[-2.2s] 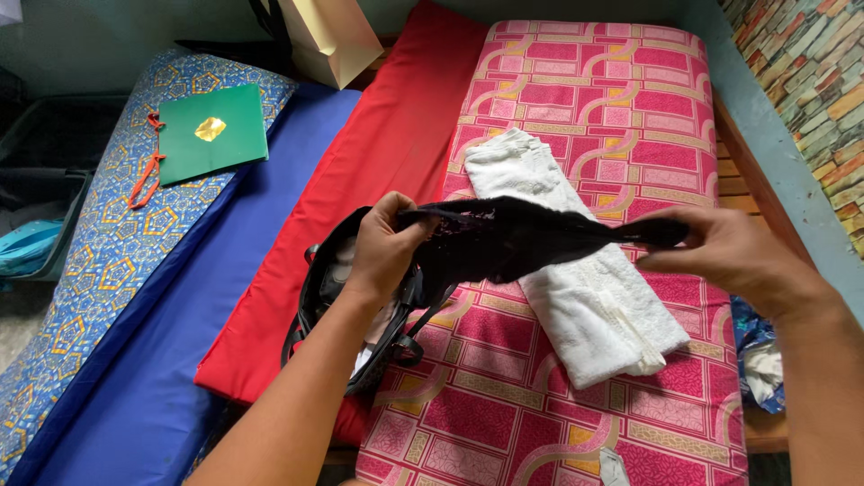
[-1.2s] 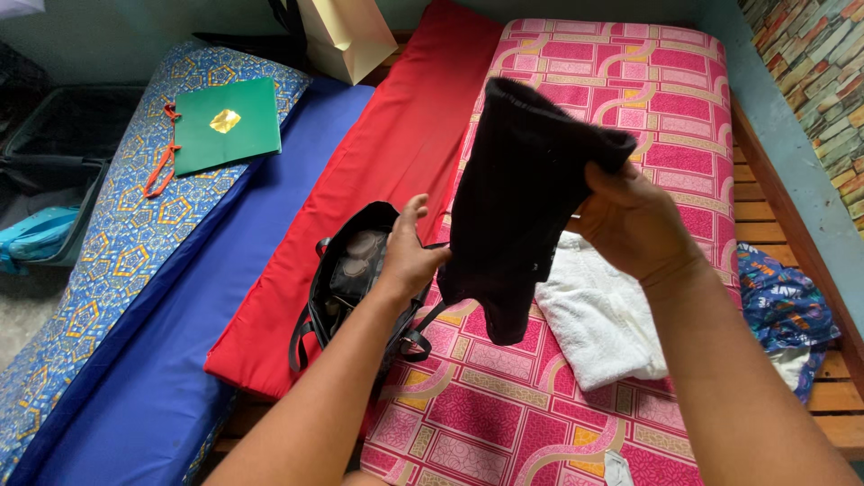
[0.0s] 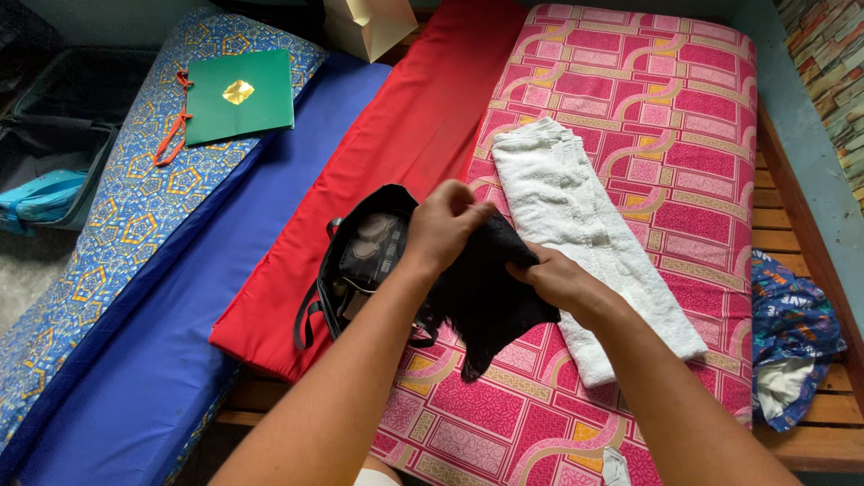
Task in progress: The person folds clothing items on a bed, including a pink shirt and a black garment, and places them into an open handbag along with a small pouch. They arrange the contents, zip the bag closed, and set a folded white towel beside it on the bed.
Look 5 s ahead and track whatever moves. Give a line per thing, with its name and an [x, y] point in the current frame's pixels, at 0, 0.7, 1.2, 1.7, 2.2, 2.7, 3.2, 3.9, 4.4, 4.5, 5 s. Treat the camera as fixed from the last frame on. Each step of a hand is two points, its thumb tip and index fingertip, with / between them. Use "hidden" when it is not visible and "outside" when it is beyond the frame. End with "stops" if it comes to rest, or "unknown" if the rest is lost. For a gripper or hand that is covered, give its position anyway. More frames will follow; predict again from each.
black garment: [490, 286] [448, 305] [412, 296] [370, 254] [374, 319] [353, 300] [353, 320] [368, 336] [369, 345] [372, 342] [371, 310]
black patterned handbag: [367, 259] [367, 259] [367, 259] [371, 305] [371, 271] [364, 263] [363, 261] [364, 267] [389, 276] [394, 275] [388, 279]
left hand: [486, 209]/[468, 209] [412, 269]/[462, 266] [359, 270]/[382, 280] [378, 343]/[354, 303] [369, 368]/[340, 306] [382, 368]/[372, 329] [389, 386]/[395, 382] [381, 366]/[387, 389] [401, 402]/[395, 402] [408, 401]/[405, 402] [410, 391]/[407, 390]
right hand: [512, 270]/[501, 263] [473, 270]/[454, 273] [413, 283]/[416, 276] [407, 249]/[421, 237] [382, 322]/[388, 328] [397, 335]/[407, 302] [389, 339]/[368, 296] [401, 366]/[375, 335] [406, 364]/[380, 339] [407, 355]/[384, 337] [394, 384]/[402, 369]

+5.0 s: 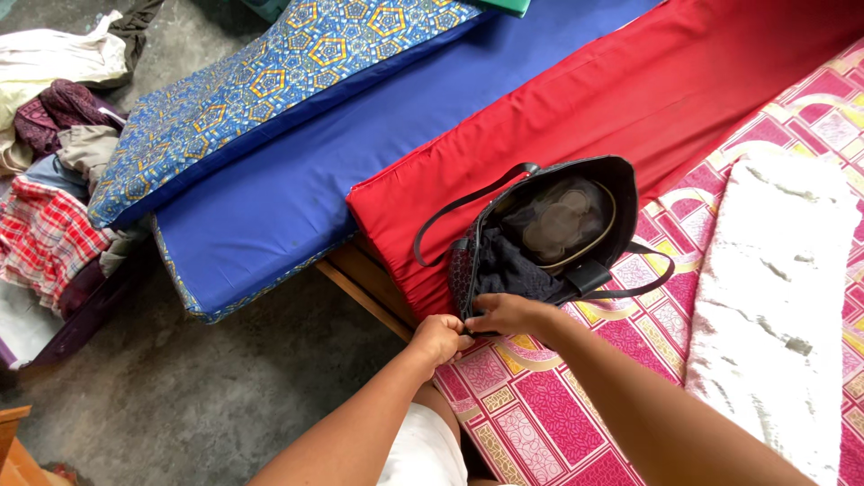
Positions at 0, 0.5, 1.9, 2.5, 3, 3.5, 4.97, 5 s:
black garment: [510, 270] [510, 270] [510, 270] [510, 270] [510, 270] hidden [518, 291] [518, 291]
black patterned handbag: [543, 246] [542, 240] [536, 245] [538, 243] [531, 253] stops
left hand: [473, 340]/[470, 337] [473, 333]/[470, 331] [463, 333]/[457, 328] [473, 327]/[453, 308] [507, 224]/[484, 192] [514, 254]/[518, 241] [495, 291]/[492, 258] [492, 295]/[488, 262]
right hand: [467, 328]/[477, 317] [474, 324]/[476, 312] [575, 249]/[589, 275] [576, 298]/[604, 303] [560, 274]/[562, 290] [533, 267]/[538, 283] [529, 296]/[533, 265] [530, 302]/[530, 276]

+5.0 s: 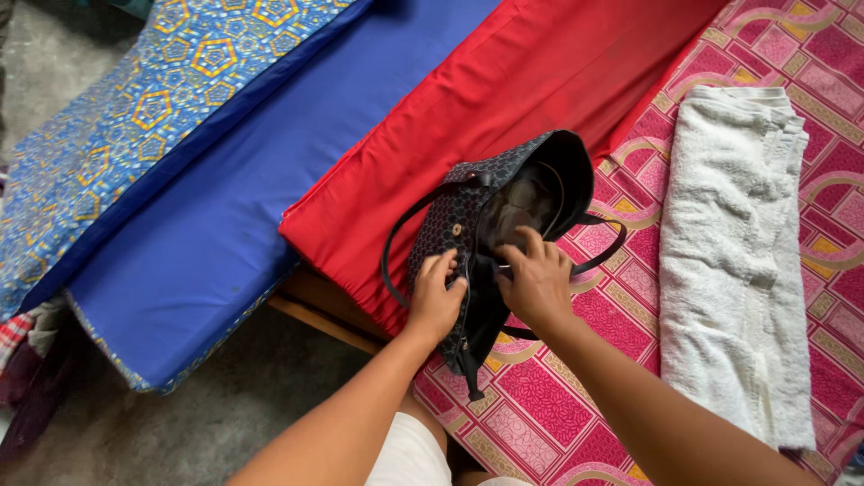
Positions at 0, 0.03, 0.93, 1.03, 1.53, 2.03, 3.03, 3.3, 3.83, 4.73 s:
black garment: [486, 281] [486, 281] [487, 245] [487, 245] hidden hidden hidden hidden hidden hidden
black patterned handbag: [493, 243] [493, 242] [495, 219] [495, 220] [499, 225] [497, 224] [512, 210] [509, 210] [499, 222] [504, 220]
left hand: [465, 282]/[454, 247] [462, 286]/[451, 252] [478, 316]/[470, 336] [476, 325]/[469, 342] [480, 348]/[475, 359] [476, 355]/[472, 363] [461, 267]/[424, 198] [510, 262]/[477, 170] [478, 257]/[470, 210] [468, 236]/[454, 214]
right hand: [499, 282]/[497, 250] [501, 288]/[496, 261] [477, 298]/[472, 283] [478, 304]/[475, 287] [504, 252]/[512, 241] [523, 203]/[528, 192] [546, 197]/[543, 217] [530, 201]/[545, 181] [530, 196]/[541, 191] [588, 186]/[603, 201]

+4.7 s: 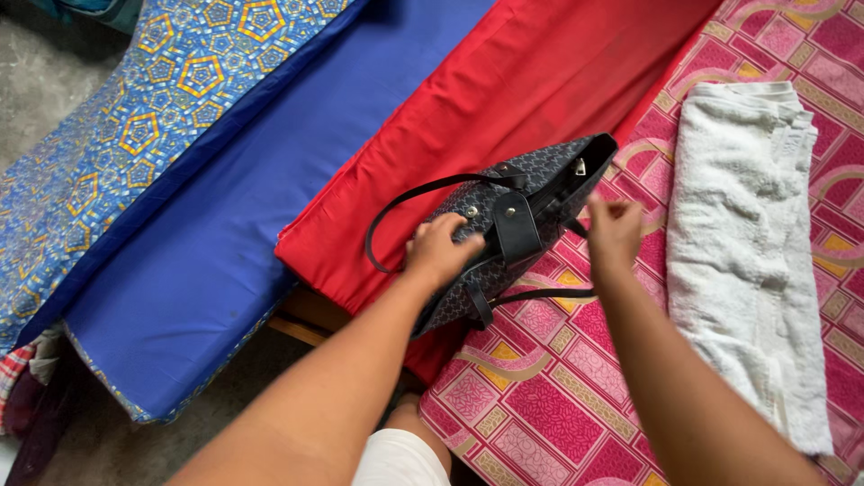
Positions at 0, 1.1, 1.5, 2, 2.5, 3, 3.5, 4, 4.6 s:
black patterned handbag: [506, 227] [499, 239] [487, 225] [495, 222] [494, 226] [495, 236] [503, 242] stops
left hand: [469, 245]/[455, 222] [459, 301]/[419, 246] [425, 284]/[397, 262] [423, 290]/[398, 266] [434, 275]/[408, 242] [460, 201]/[464, 200] [481, 228]/[470, 222] [470, 207]/[472, 218] [479, 226]/[470, 229]
right hand: [592, 189]/[608, 203] [525, 247]/[512, 263] [541, 243]/[505, 250] [544, 271]/[542, 269] [498, 224]/[512, 213] [474, 202]/[480, 194] [490, 253]/[500, 242] [489, 243]/[499, 233] [478, 226]/[493, 203]

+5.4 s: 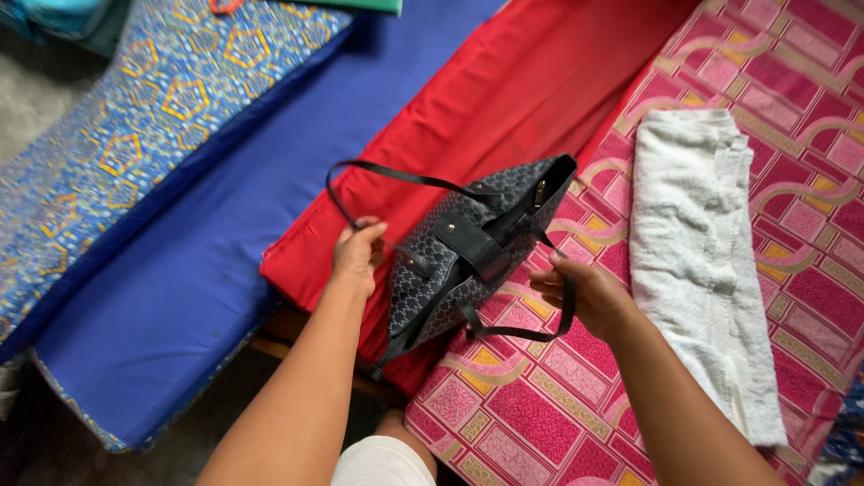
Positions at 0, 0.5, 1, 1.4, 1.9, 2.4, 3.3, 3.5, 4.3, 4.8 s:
black patterned handbag: [473, 250] [489, 277] [480, 263] [672, 420] [664, 423] [631, 393] [605, 311] [590, 295] [613, 316] [599, 314]
white towel: [698, 263] [698, 263] [698, 263] [698, 263] [698, 263] [698, 263] [698, 263] [698, 263] [670, 282] [670, 276]
left hand: [384, 229]/[374, 224] [530, 161]/[508, 165] [549, 60]/[547, 69] outside outside outside [492, 196]/[479, 210] [460, 213]/[413, 217] [631, 347]/[636, 300] [600, 348]/[609, 301]
right hand: [558, 257]/[542, 268] [534, 78]/[480, 134] [668, 182]/[636, 177] [597, 301]/[578, 303] [643, 346]/[710, 289] [595, 358]/[618, 335] [674, 290]/[704, 298] [590, 281]/[626, 278] [729, 386]/[742, 384] [685, 370]/[680, 368]

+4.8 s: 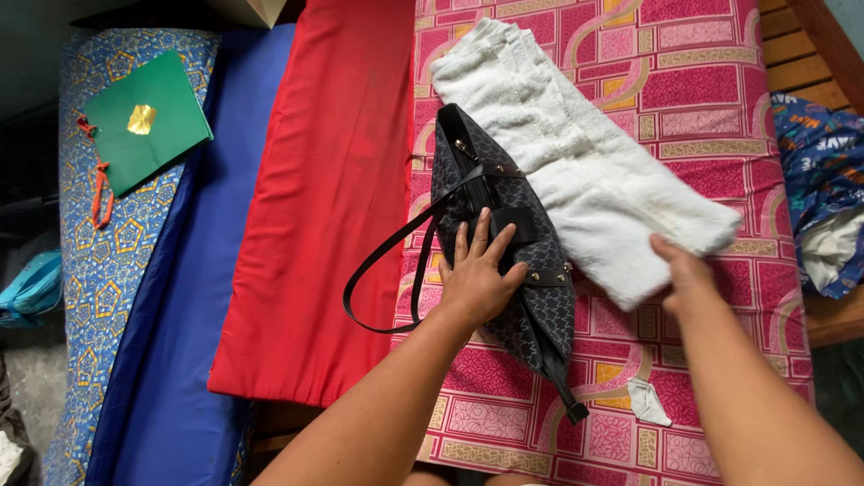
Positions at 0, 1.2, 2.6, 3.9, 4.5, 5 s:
black patterned handbag: [506, 243] [512, 239] [447, 136] stops
white towel: [583, 165] [640, 191] outside [524, 319] [521, 262] [478, 272]
left hand: [525, 270]/[511, 226] [493, 282]/[475, 254] [576, 181]/[529, 104] [473, 224]/[489, 208] [448, 183]/[442, 192] [434, 116]/[438, 138]
right hand: [650, 234]/[654, 234] [583, 247]/[643, 186] [589, 32]/outside [713, 209]/[645, 211] [644, 230]/[669, 214] [448, 276]/[486, 172]

